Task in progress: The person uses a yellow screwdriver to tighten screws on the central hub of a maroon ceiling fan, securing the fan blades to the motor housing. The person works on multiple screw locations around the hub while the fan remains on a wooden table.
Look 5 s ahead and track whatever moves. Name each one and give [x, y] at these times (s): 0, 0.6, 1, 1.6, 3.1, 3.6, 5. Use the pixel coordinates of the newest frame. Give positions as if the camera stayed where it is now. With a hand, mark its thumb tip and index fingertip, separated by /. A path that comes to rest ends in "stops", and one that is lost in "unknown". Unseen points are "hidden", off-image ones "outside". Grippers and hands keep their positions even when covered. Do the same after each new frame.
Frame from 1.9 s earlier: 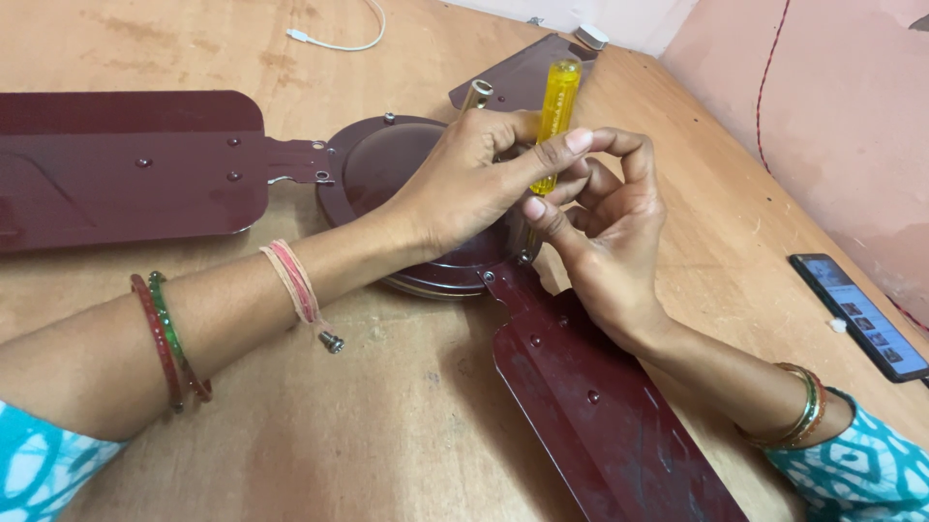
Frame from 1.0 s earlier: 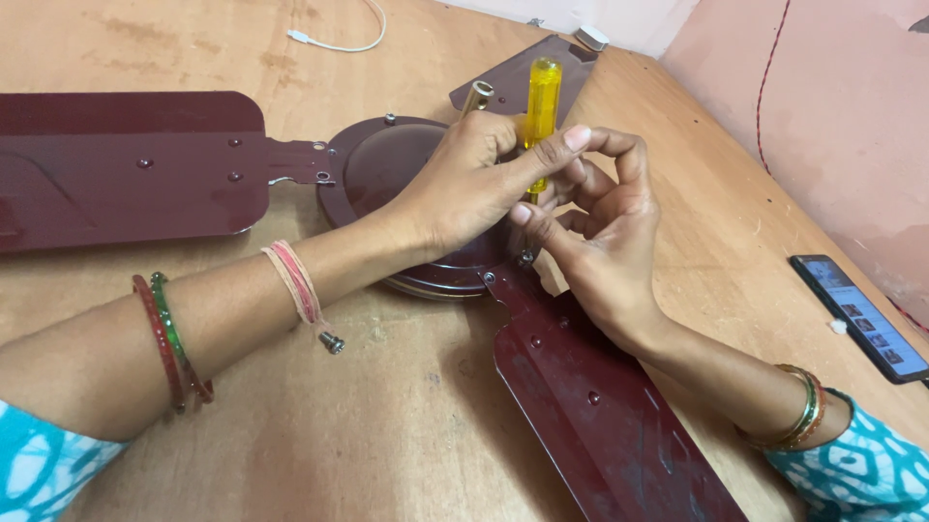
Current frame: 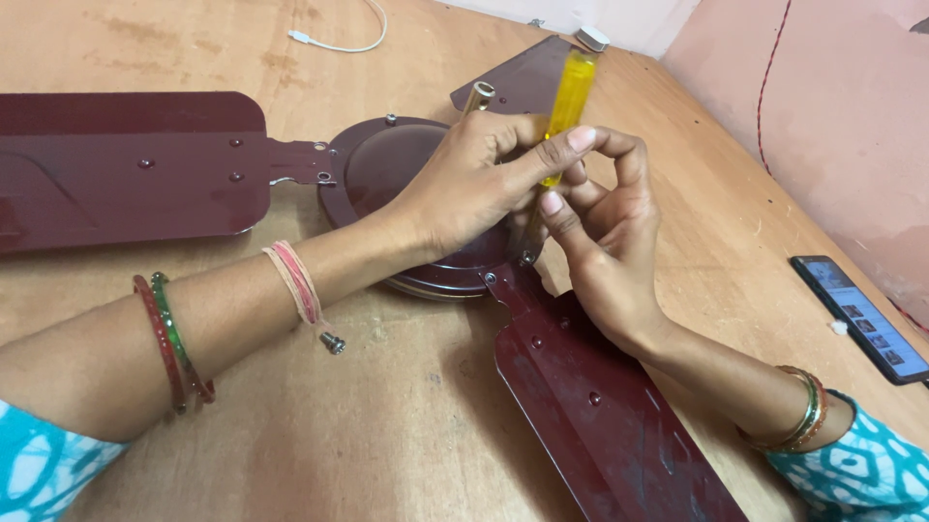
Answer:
yellow screwdriver: [556, 155] [536, 155] [542, 153] [557, 150] [591, 170] [582, 160] [568, 154]
left hand: [588, 134]/[574, 183] [578, 139]/[563, 189] [575, 135]/[570, 188] [588, 161]/[596, 165] [579, 171]/[589, 179] [577, 193]/[559, 171] [578, 161]/[587, 145]
right hand: [544, 197]/[576, 144] [531, 204]/[577, 143] [530, 203]/[578, 139] [533, 207]/[581, 143] [557, 203]/[582, 147] [537, 205]/[569, 158] [525, 208]/[561, 169]

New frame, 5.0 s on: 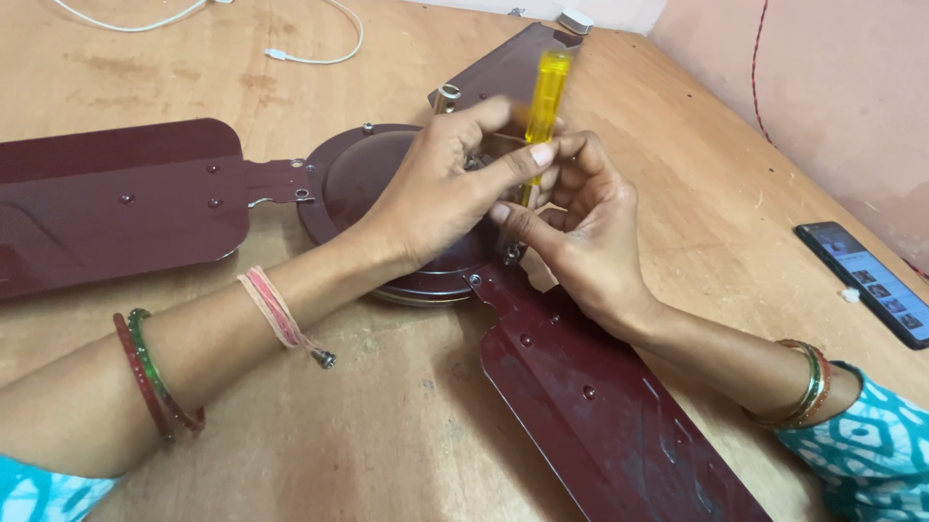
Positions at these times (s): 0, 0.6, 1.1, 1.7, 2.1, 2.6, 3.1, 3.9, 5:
yellow screwdriver: [536, 149] [524, 149] [534, 149] [535, 149] [531, 149] [506, 154] [537, 149] [525, 149] [507, 156]
left hand: [544, 156]/[555, 137] [531, 127]/[559, 121] [535, 141]/[552, 139] [554, 165]/[550, 155] [546, 152]/[551, 149] [552, 171]/[525, 151] [536, 141]/[563, 133] [564, 180]/[511, 150] [552, 170]/[519, 153]
right hand: [500, 207]/[532, 164] [510, 202]/[540, 154] [519, 194]/[537, 155] [508, 201]/[521, 184] [514, 198]/[507, 173] [502, 209]/[526, 184] [512, 199]/[530, 168] [513, 201]/[509, 175] [508, 200]/[526, 174]

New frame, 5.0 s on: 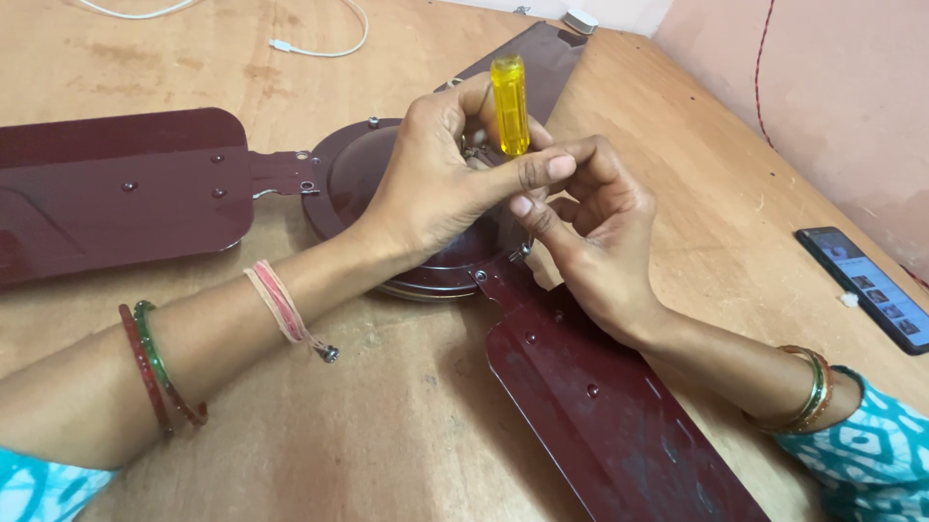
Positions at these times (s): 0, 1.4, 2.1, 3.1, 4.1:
yellow screwdriver: [515, 151] [551, 134] [553, 147] [547, 150] [558, 161]
left hand: [561, 167]/[527, 148] [554, 144]/[554, 138] [558, 163]/[568, 117] [571, 179]/[547, 112] [562, 186]/[544, 143]
right hand: [514, 196]/[533, 170] [535, 192]/[571, 141] [530, 197]/[564, 152] [523, 199]/[542, 165] [523, 199]/[537, 152]

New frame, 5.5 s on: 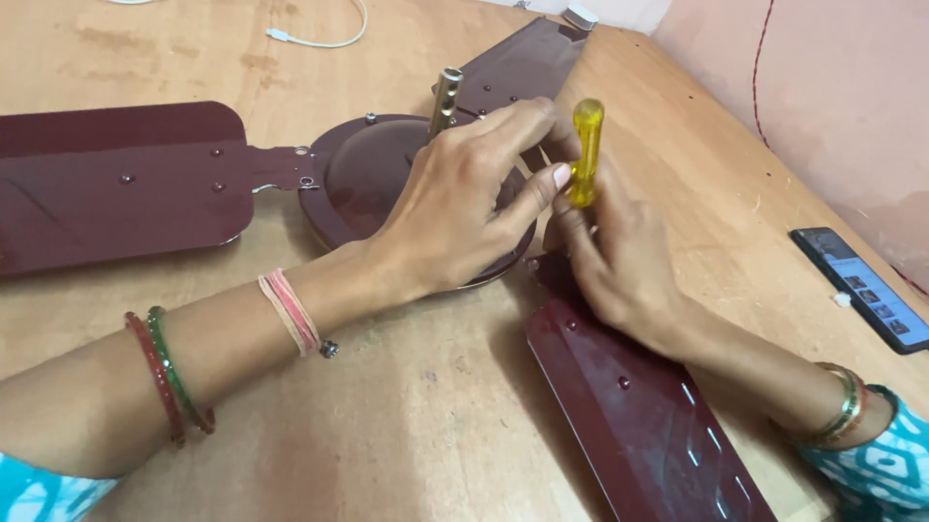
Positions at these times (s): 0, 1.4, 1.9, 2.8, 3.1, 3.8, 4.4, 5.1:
yellow screwdriver: [582, 186] [679, 164] [683, 168] [631, 184] [632, 185] [631, 188] [631, 188] [616, 174]
maroon fan blade: [647, 410] [678, 392] stops
left hand: [561, 174]/[558, 144] [523, 295]/[547, 290] [584, 154]/[610, 127] [527, 293]/[528, 258] [536, 290]/[533, 258] [494, 367]/[531, 326] [424, 363]/[450, 333] [609, 417]/[610, 392]
right hand: [571, 207]/[570, 155] [659, 169]/[640, 177] [662, 174]/[645, 179] [616, 183]/[606, 183] [615, 183]/[605, 184] [620, 189]/[609, 189] [618, 187]/[607, 190] [604, 172]/[595, 173]

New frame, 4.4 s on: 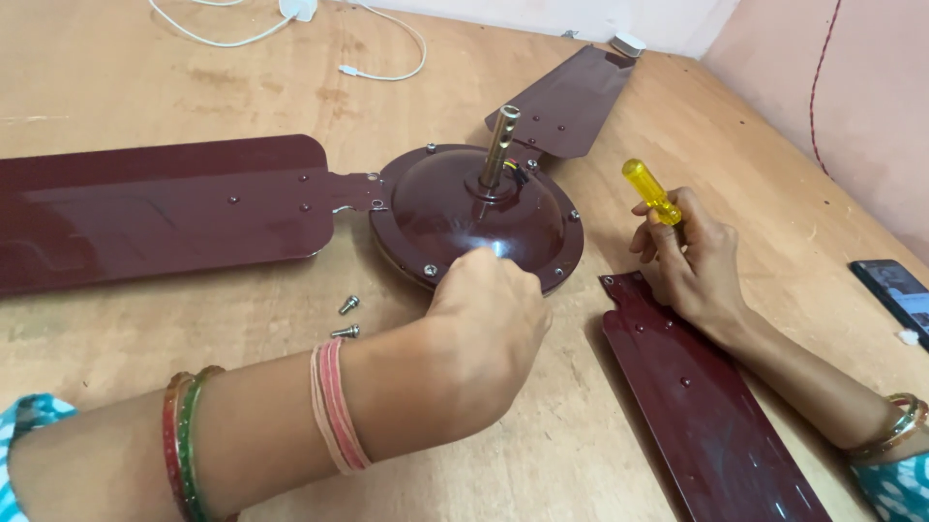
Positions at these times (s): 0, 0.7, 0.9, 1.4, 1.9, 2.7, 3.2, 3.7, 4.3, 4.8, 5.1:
yellow screwdriver: [668, 212] [652, 198] [642, 182] [676, 140] [678, 140] [677, 141] [672, 142] [697, 133] [676, 146] stops
maroon fan blade: [707, 413] [718, 418] [721, 408] [712, 383] [712, 379] [713, 378] [729, 413] stops
left hand: [461, 378]/[486, 350] [643, 441]/[644, 416] [653, 429]/[645, 393] [650, 424]/[669, 378] [638, 430]/[666, 381] [637, 432]/[666, 383] [636, 436]/[668, 390] [693, 195]/[663, 146] [587, 66]/[547, 97] [504, 84]/[531, 78] [499, 108]/[525, 97]
right hand: [654, 212]/[643, 213] [640, 196]/[630, 197] [631, 183]/[622, 184] [656, 137]/[626, 154] [658, 136]/[627, 150] [658, 133]/[624, 146] [653, 134]/[618, 147] [639, 151]/[621, 149] [657, 139]/[618, 149] [655, 140]/[617, 146] [653, 140]/[617, 140]

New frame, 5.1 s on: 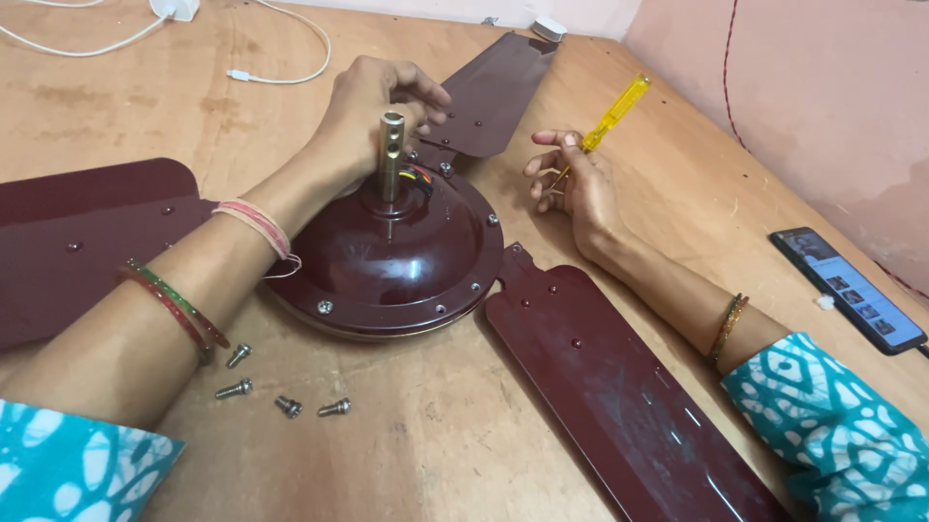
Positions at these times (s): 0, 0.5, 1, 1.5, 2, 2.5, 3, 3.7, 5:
yellow screwdriver: [594, 139] [595, 137] [555, 126] [496, 97] [464, 103] [461, 105] [463, 108] [460, 105] [469, 104]
left hand: [416, 115]/[441, 104] [405, 127]/[436, 118] [416, 130]/[440, 124] [420, 135]/[434, 123] [436, 129]/[440, 130] [394, 127]/[445, 111] [432, 141]/[464, 118] [459, 137]/[461, 134] [446, 145]/[466, 124]
right hand: [571, 136]/[539, 139] [552, 152]/[542, 129] [528, 108]/[525, 83] [517, 9]/[485, 53] [459, 37]/[469, 47] [453, 50]/[457, 36] [452, 62]/[454, 38] [469, 58]/[489, 5] [452, 97]/[499, 25]

